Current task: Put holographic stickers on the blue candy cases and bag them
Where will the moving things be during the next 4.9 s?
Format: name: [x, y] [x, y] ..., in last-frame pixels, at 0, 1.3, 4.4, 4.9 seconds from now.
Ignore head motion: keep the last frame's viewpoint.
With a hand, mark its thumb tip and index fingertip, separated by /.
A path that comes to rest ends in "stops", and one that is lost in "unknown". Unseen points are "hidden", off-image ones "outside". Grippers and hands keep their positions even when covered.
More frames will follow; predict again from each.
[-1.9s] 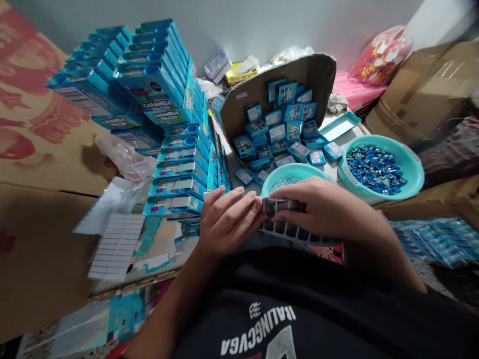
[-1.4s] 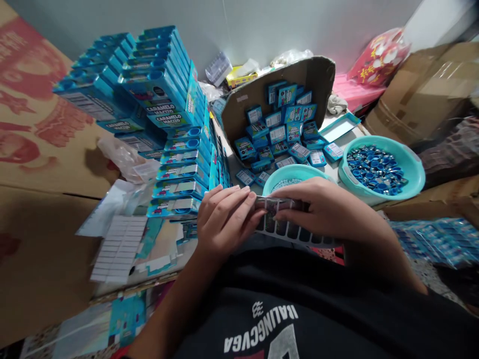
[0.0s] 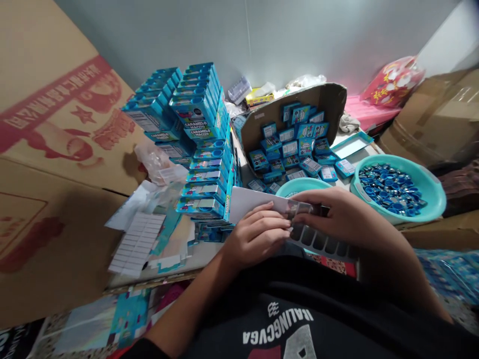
left hand: [285, 238]/[291, 239] [211, 135]/[197, 145] unknown
right hand: [297, 213]/[285, 206] [220, 155]/[221, 156] unknown

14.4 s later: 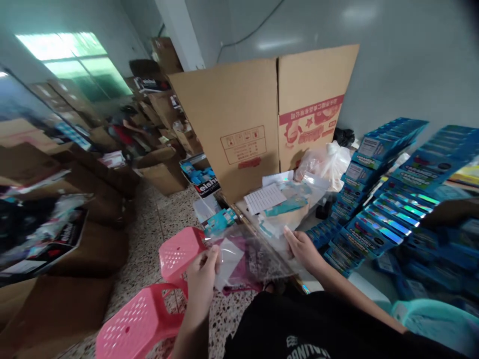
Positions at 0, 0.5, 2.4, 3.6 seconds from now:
clear plastic bag: [254, 254] [242, 253] [244, 273] [282, 316]
left hand: [216, 247]/[218, 260] [202, 246]/[202, 243] [192, 264]/[208, 264] outside
right hand: [281, 227]/[289, 251] [273, 229]/[278, 239] [284, 241]/[288, 244] [316, 297]/[280, 266]

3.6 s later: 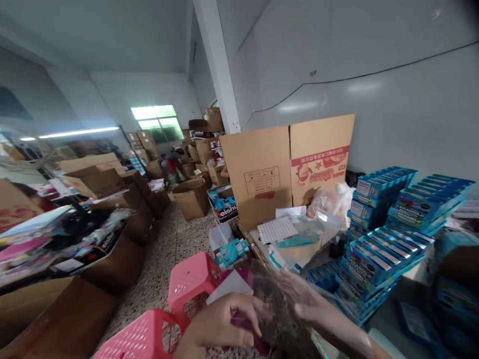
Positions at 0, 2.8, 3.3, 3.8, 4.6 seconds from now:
clear plastic bag: [275, 304] [271, 259] [288, 258] [305, 257] [324, 249]
left hand: [256, 350]/[262, 336] [254, 249]/[261, 253] unknown
right hand: [303, 292]/[279, 273] [264, 265]/[253, 261] [382, 278]/[376, 266] [345, 262]/[393, 273] [394, 279]/[382, 271]

